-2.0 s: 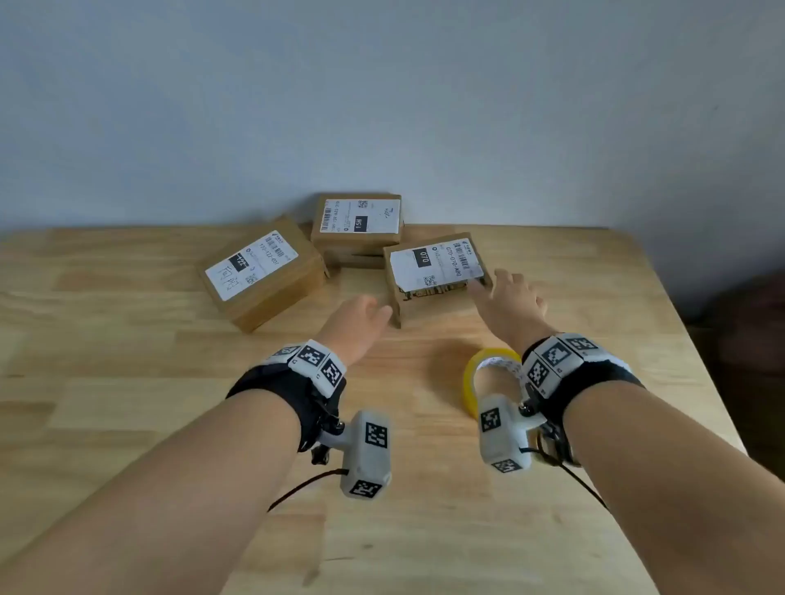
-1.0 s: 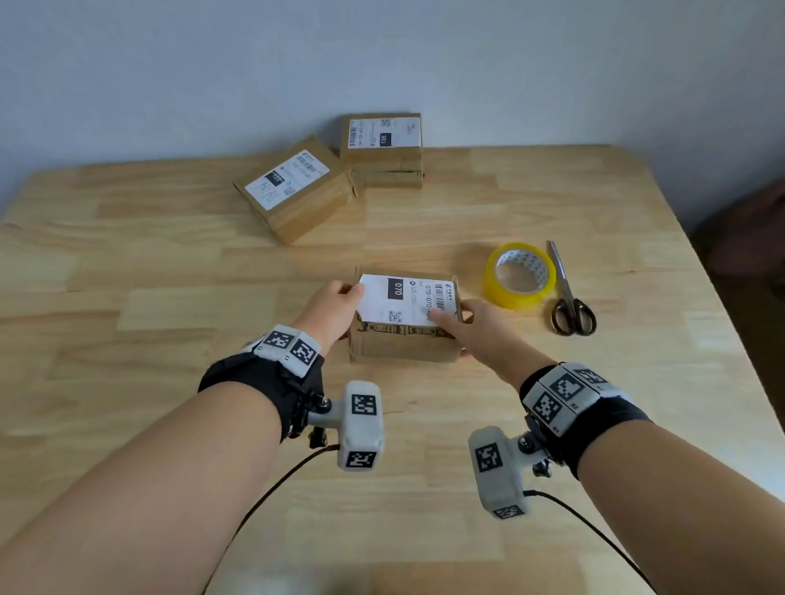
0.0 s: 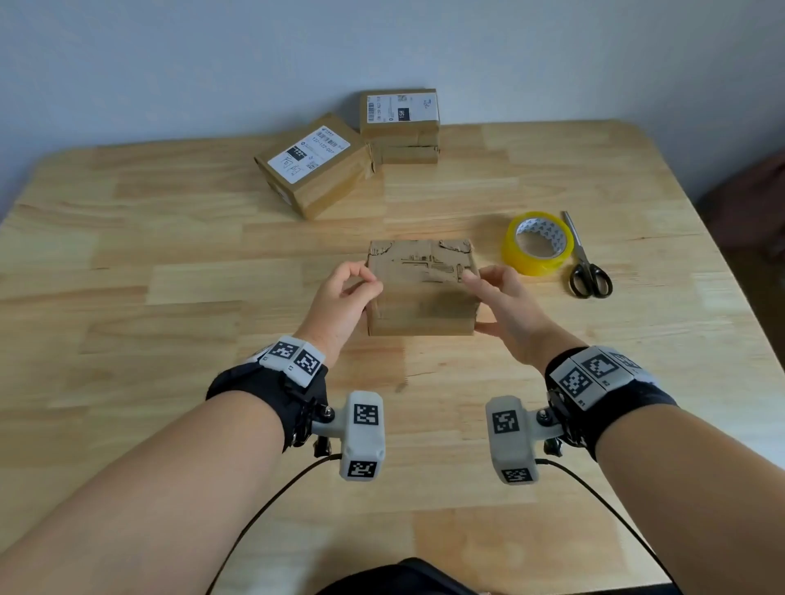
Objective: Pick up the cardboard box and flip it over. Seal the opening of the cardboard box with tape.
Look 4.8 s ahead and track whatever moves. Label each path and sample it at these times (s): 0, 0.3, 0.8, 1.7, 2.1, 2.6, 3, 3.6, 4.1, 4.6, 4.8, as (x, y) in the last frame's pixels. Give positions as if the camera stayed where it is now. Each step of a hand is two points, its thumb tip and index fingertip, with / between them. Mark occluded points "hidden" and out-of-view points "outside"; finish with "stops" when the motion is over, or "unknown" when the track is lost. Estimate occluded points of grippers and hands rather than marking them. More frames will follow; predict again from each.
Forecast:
cardboard box with printed markings: (422, 287) (419, 293) (421, 294) (450, 290) (462, 283) (476, 243) (487, 231) (516, 219) (562, 227) stops
yellow tape roll: (538, 243) (538, 243) (538, 243) (538, 243) (538, 243) (538, 243) (538, 243) (564, 262) (556, 289) (556, 284) (559, 290)
left hand: (380, 285)/(376, 280) (390, 303)/(358, 252) (413, 303)/(372, 284) (459, 319)/(433, 259) (463, 311)/(440, 258) (444, 271)/(460, 239) (483, 278)/(468, 234) (504, 243)/(496, 207) (558, 263)/(556, 257) (529, 257)/(540, 255) (523, 269)/(535, 261)
right hand: (459, 278)/(470, 277) (464, 307)/(463, 266) (444, 291)/(471, 272) (486, 307)/(467, 289) (492, 309)/(484, 288) (482, 266)/(488, 263) (564, 268)/(540, 240) (582, 237)/(559, 236) (569, 248)/(568, 252) (565, 236)/(560, 247) (567, 239)/(557, 250)

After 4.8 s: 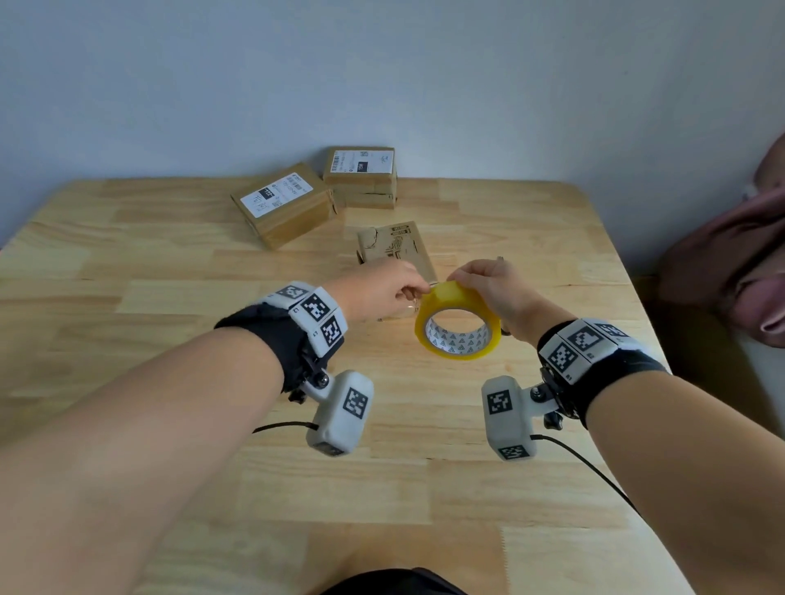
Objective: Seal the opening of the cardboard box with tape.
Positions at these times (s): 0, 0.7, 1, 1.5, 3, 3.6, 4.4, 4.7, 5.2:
cardboard box with printed markings: (396, 250) (396, 250) (396, 250) (396, 250) (385, 229) stops
yellow tape roll: (457, 320) (416, 339) (427, 333) (438, 333) (455, 293) (463, 302) (456, 308) (455, 312) (451, 313)
left hand: (412, 297)/(429, 292) (387, 310)/(383, 324) (388, 309)/(388, 319) (376, 288)/(371, 302) (395, 249)/(384, 268) (391, 250)/(376, 265) (391, 256)/(374, 255) (414, 305)/(415, 263) (414, 296)/(411, 257)
right hand: (456, 274)/(447, 283) (408, 323)/(421, 342) (401, 301)/(427, 321) (407, 291)/(428, 302) (438, 263)/(460, 276) (428, 262)/(464, 277) (423, 271)/(458, 283) stops

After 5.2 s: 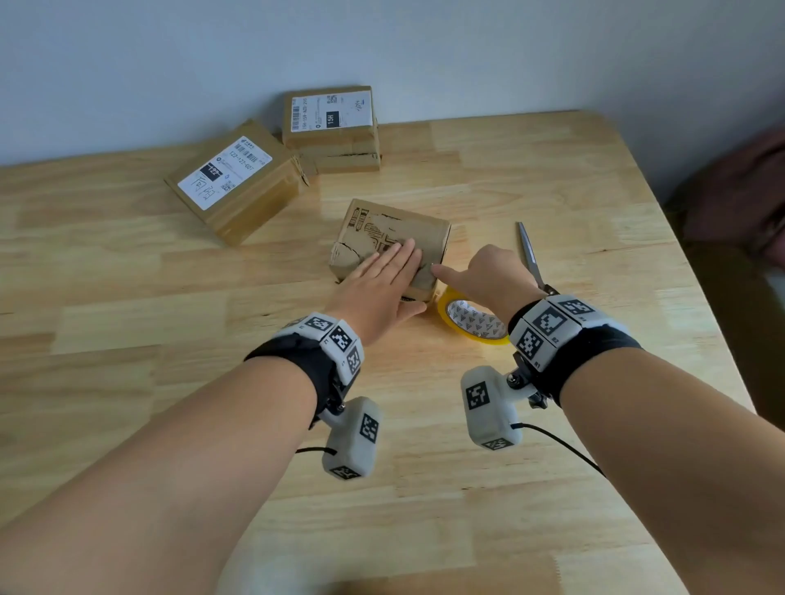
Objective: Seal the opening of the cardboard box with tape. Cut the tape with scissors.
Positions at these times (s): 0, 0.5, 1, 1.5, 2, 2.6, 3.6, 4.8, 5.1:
cardboard box with printed markings: (391, 248) (390, 242) (397, 238) (398, 233) (407, 228) (409, 225) (421, 222) (425, 212) (425, 212)
yellow tape roll: (473, 314) (469, 318) (474, 327) (469, 340) (459, 325) (445, 325) (427, 326) (407, 323) (379, 318)
black-handled scissors: (532, 263) (532, 263) (532, 263) (532, 263) (532, 263) (532, 263) (532, 263) (499, 236) (390, 219)
left hand: (426, 300)/(416, 246) (429, 269)/(416, 233) (427, 267)/(422, 228) (433, 270)/(421, 224) (424, 259)/(427, 220) (418, 268)/(417, 235) (420, 257)/(433, 221) (424, 281)/(404, 283) (405, 288)/(391, 274)
right hand: (434, 267)/(479, 285) (447, 272)/(470, 299) (465, 281)/(483, 310) (450, 289)/(473, 319) (443, 288)/(460, 307) (430, 280)/(442, 306) (424, 284)/(424, 313) (506, 278)/(502, 239) (416, 246)/(415, 216)

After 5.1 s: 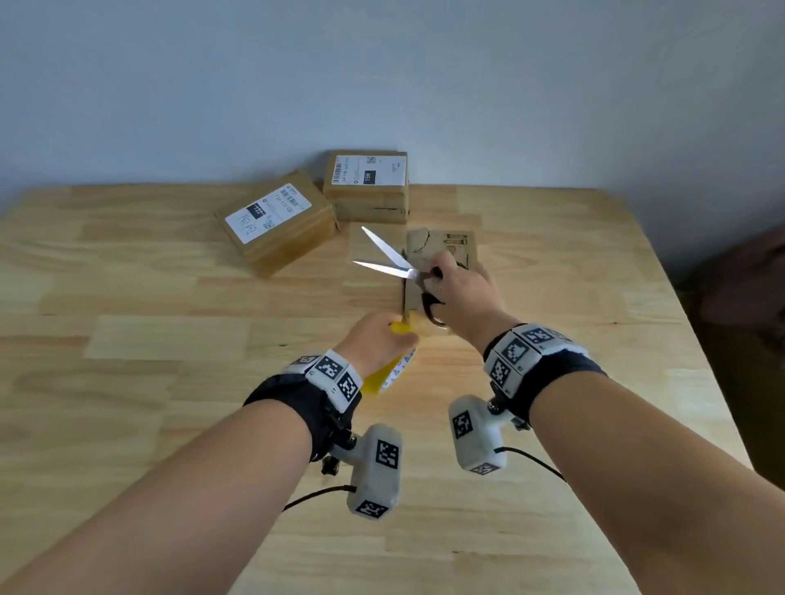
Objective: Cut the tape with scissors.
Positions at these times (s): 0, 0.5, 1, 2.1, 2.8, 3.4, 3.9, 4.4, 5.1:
cardboard box with printed markings: (442, 260) (465, 277) (466, 280) (449, 299) stops
yellow tape roll: (390, 362) (387, 363) (381, 366) (391, 371) (391, 374) (390, 371) (388, 377) (378, 387) (383, 368)
black-handled scissors: (412, 274) (429, 280) (427, 280) (480, 385) (464, 368) (464, 362) (464, 362) (467, 365) (453, 379)
left hand: (418, 336)/(406, 321) (399, 318)/(392, 333) (394, 329)/(382, 340) (410, 329)/(402, 344) (407, 337)/(402, 344) (407, 339)/(402, 341) (404, 339)/(397, 347) (399, 347)/(397, 353) (402, 348)/(388, 359)
right hand: (433, 298)/(434, 271) (431, 314)/(455, 276) (432, 307)/(453, 277) (467, 391)/(483, 400) (447, 375)/(461, 385) (449, 375)/(490, 389) (449, 374)/(490, 389) (448, 381)/(477, 384) (451, 416)/(469, 367)

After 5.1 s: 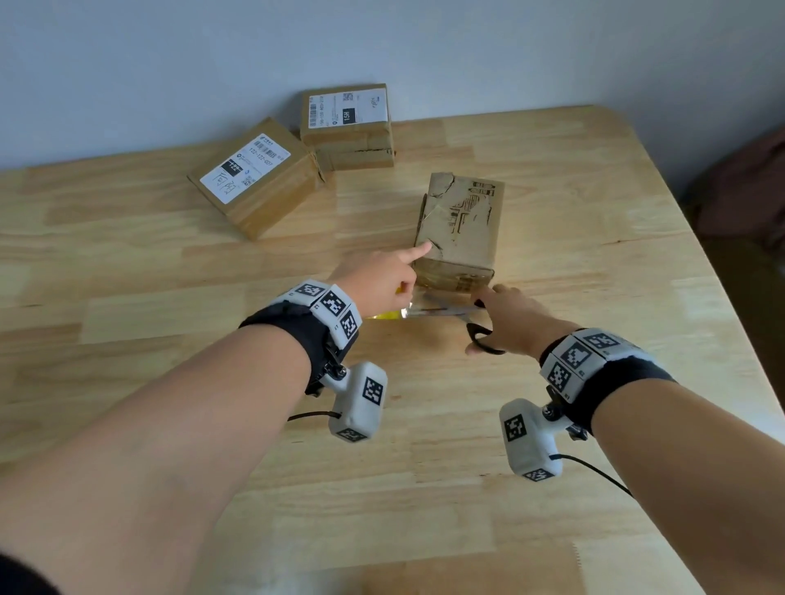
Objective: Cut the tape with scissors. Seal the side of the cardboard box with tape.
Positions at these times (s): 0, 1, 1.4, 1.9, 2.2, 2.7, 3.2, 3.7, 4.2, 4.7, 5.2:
yellow tape roll: (390, 312) (362, 295) (360, 295) (379, 288) (388, 286) (389, 268) (385, 263) (385, 270) (378, 266) (390, 273) (395, 280)
left hand: (407, 289)/(394, 302) (379, 250)/(376, 260) (381, 247)/(381, 259) (398, 244)/(403, 252) (399, 271)/(386, 281) (411, 232)/(412, 231) (405, 227)/(406, 229) (404, 231)/(417, 232) (406, 225)/(403, 230) (413, 230)/(401, 245) (428, 241)/(403, 256)
right hand: (463, 351)/(475, 302) (429, 279)/(421, 226) (430, 273)/(418, 215) (403, 253)/(410, 261) (418, 257)/(423, 269) (450, 222)/(456, 241) (451, 218)/(464, 240) (463, 214)/(466, 228) (455, 216)/(460, 235) (455, 226)/(474, 216) (482, 224)/(488, 212)

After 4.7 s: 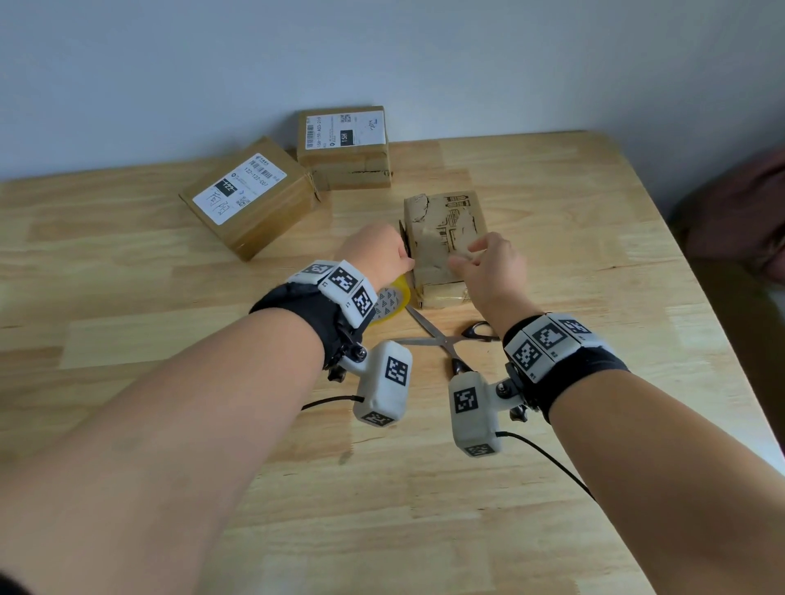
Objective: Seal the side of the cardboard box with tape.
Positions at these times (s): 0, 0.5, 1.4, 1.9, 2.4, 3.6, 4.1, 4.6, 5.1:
black-handled scissors: (445, 342) (445, 342) (445, 342) (445, 342) (445, 342) (445, 342) (445, 342) (446, 336) (470, 344)
left hand: (412, 257)/(399, 271) (426, 267)/(401, 282) (405, 264)/(389, 280) (407, 271)/(368, 285) (395, 273)/(369, 286) (402, 264)/(385, 275) (396, 270)/(394, 263) stops
right hand: (454, 254)/(473, 243) (481, 252)/(486, 240) (431, 268)/(442, 231) (410, 269)/(441, 231) (424, 268)/(442, 229) (423, 274)/(442, 238) (454, 277)/(453, 258) (457, 361)/(465, 330) (504, 357)/(481, 330)

